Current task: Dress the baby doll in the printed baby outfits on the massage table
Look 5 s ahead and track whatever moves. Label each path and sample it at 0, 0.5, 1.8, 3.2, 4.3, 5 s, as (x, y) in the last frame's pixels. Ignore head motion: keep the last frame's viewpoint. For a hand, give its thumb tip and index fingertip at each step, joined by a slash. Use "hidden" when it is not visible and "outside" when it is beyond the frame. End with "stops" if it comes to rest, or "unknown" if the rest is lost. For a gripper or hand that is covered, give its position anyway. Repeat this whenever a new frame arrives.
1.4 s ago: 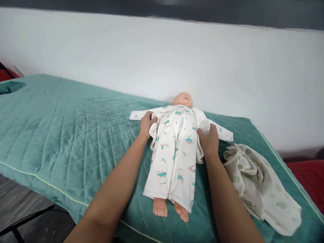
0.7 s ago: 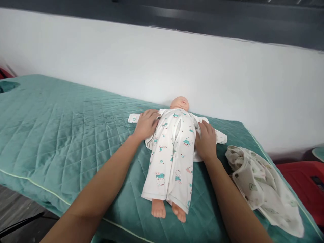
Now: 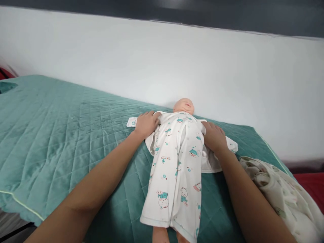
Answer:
baby doll: (180, 132) (180, 132) (180, 132) (186, 133) (176, 132) (171, 126)
white baby shirt with teal print: (205, 148) (207, 149) (153, 142) (156, 141) (201, 146) (202, 148)
left hand: (157, 118)/(160, 115) (158, 122)/(159, 116) (157, 123)/(156, 117) (148, 119)/(150, 115) (141, 123)/(144, 115) (199, 132)/(196, 132)
right hand: (200, 131)/(201, 124) (205, 134)/(207, 125) (158, 122)/(158, 116) (167, 118)/(166, 114) (211, 134)/(208, 125) (212, 131)/(210, 127)

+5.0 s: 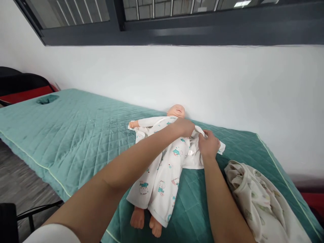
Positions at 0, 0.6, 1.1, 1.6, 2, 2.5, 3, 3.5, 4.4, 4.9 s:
baby doll: (165, 128) (165, 128) (162, 129) (161, 125) (157, 123) (158, 126) (160, 127) (160, 128) (165, 135) (165, 135)
white baby pants with teal print: (161, 174) (161, 174) (161, 174) (161, 174) (161, 174) (161, 174) (161, 174) (161, 174) (152, 173) (152, 179)
left hand: (188, 134)/(187, 134) (189, 132)/(190, 131) (190, 137)/(194, 135) (191, 131)/(193, 128) (188, 124)/(191, 123) (191, 130)/(193, 128) (192, 134)/(195, 132) (186, 130)/(188, 126) (167, 120)/(166, 123) (163, 128)/(160, 134)
right hand: (202, 134)/(202, 130) (206, 136)/(203, 133) (206, 136)/(206, 135) (208, 135)/(208, 135) (211, 136)/(212, 134) (211, 137)/(215, 134) (214, 141)/(218, 134) (217, 138)/(223, 134) (164, 139)/(171, 124) (166, 142)/(170, 136)

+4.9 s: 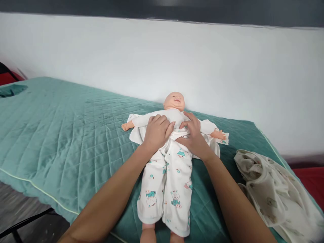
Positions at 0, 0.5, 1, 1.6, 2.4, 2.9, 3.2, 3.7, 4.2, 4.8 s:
white baby pants with teal print: (167, 179) (166, 180) (167, 181) (166, 184) (167, 181) (170, 168) (171, 167) (171, 175) (170, 182) (171, 183)
left hand: (174, 122)/(169, 129) (157, 128)/(156, 135) (149, 137)/(149, 141) (149, 137)/(149, 142) (153, 151)/(153, 142) (157, 136)/(157, 132) (154, 137)/(155, 134) (150, 157)/(150, 157) (150, 158)/(154, 149) (151, 168)/(152, 170)
right hand: (176, 137)/(181, 130) (176, 138)/(181, 140) (186, 148)/(192, 150) (185, 153)/(196, 163) (184, 157)/(190, 158) (187, 148)/(190, 150) (186, 147)/(190, 152) (190, 148)/(192, 153) (188, 161)/(197, 169) (190, 158)/(193, 160)

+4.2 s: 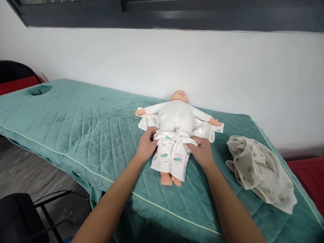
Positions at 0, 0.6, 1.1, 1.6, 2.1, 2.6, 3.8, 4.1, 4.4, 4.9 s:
white baby pants with teal print: (172, 153) (172, 154) (170, 156) (172, 149) (172, 145) (171, 149) (172, 152) (171, 154) (171, 156) (169, 180)
left hand: (156, 140)/(159, 133) (157, 146)/(158, 146) (155, 147)/(158, 142) (161, 134)/(162, 133) (163, 130)/(163, 130) (158, 142)/(158, 144) (167, 180)/(162, 143) (169, 176)/(164, 143) (168, 173)/(165, 146) (156, 181)/(157, 164)
right hand: (186, 141)/(193, 147) (188, 139)/(191, 141) (183, 151)/(190, 158) (185, 142)/(187, 147) (185, 138)/(190, 143) (185, 141)/(190, 149) (185, 142)/(187, 149) (182, 152)/(185, 158) (172, 176)/(178, 159) (178, 185)/(186, 189)

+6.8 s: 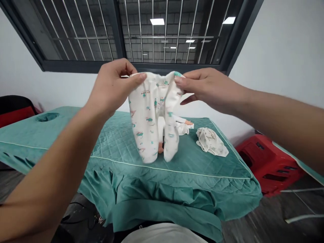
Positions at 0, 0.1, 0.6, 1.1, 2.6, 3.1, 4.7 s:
baby doll: (163, 126) (163, 126) (163, 126) (163, 126) (163, 126) (163, 126) (124, 115)
white baby pants with teal print: (154, 113) (155, 112) (149, 140) (140, 127) (138, 139) stops
left hand: (148, 77)/(138, 82) (155, 71)/(145, 77) (148, 109)/(147, 102) (136, 122)/(137, 111) (134, 152)/(137, 148) (140, 147)/(140, 148) (118, 114)/(121, 119)
right hand: (180, 69)/(181, 85) (161, 86)/(166, 89) (147, 108)/(147, 108) (141, 115)/(137, 111) (143, 141)/(144, 142) (149, 138)/(149, 138) (128, 106)/(132, 106)

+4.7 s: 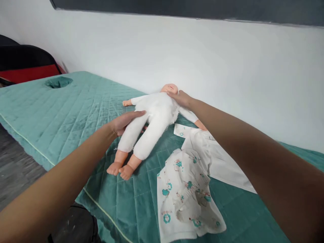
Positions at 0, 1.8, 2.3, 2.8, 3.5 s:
baby doll: (156, 113) (161, 125) stops
white baby shirt with teal print: (219, 159) outside outside (239, 196) (79, 202)
white baby pants with teal print: (186, 196) outside outside (232, 179) (70, 173)
left hand: (145, 109)/(148, 119) outside outside (230, 191)/(211, 172) (66, 230)/(33, 227)
right hand: (166, 92)/(170, 92) outside unknown

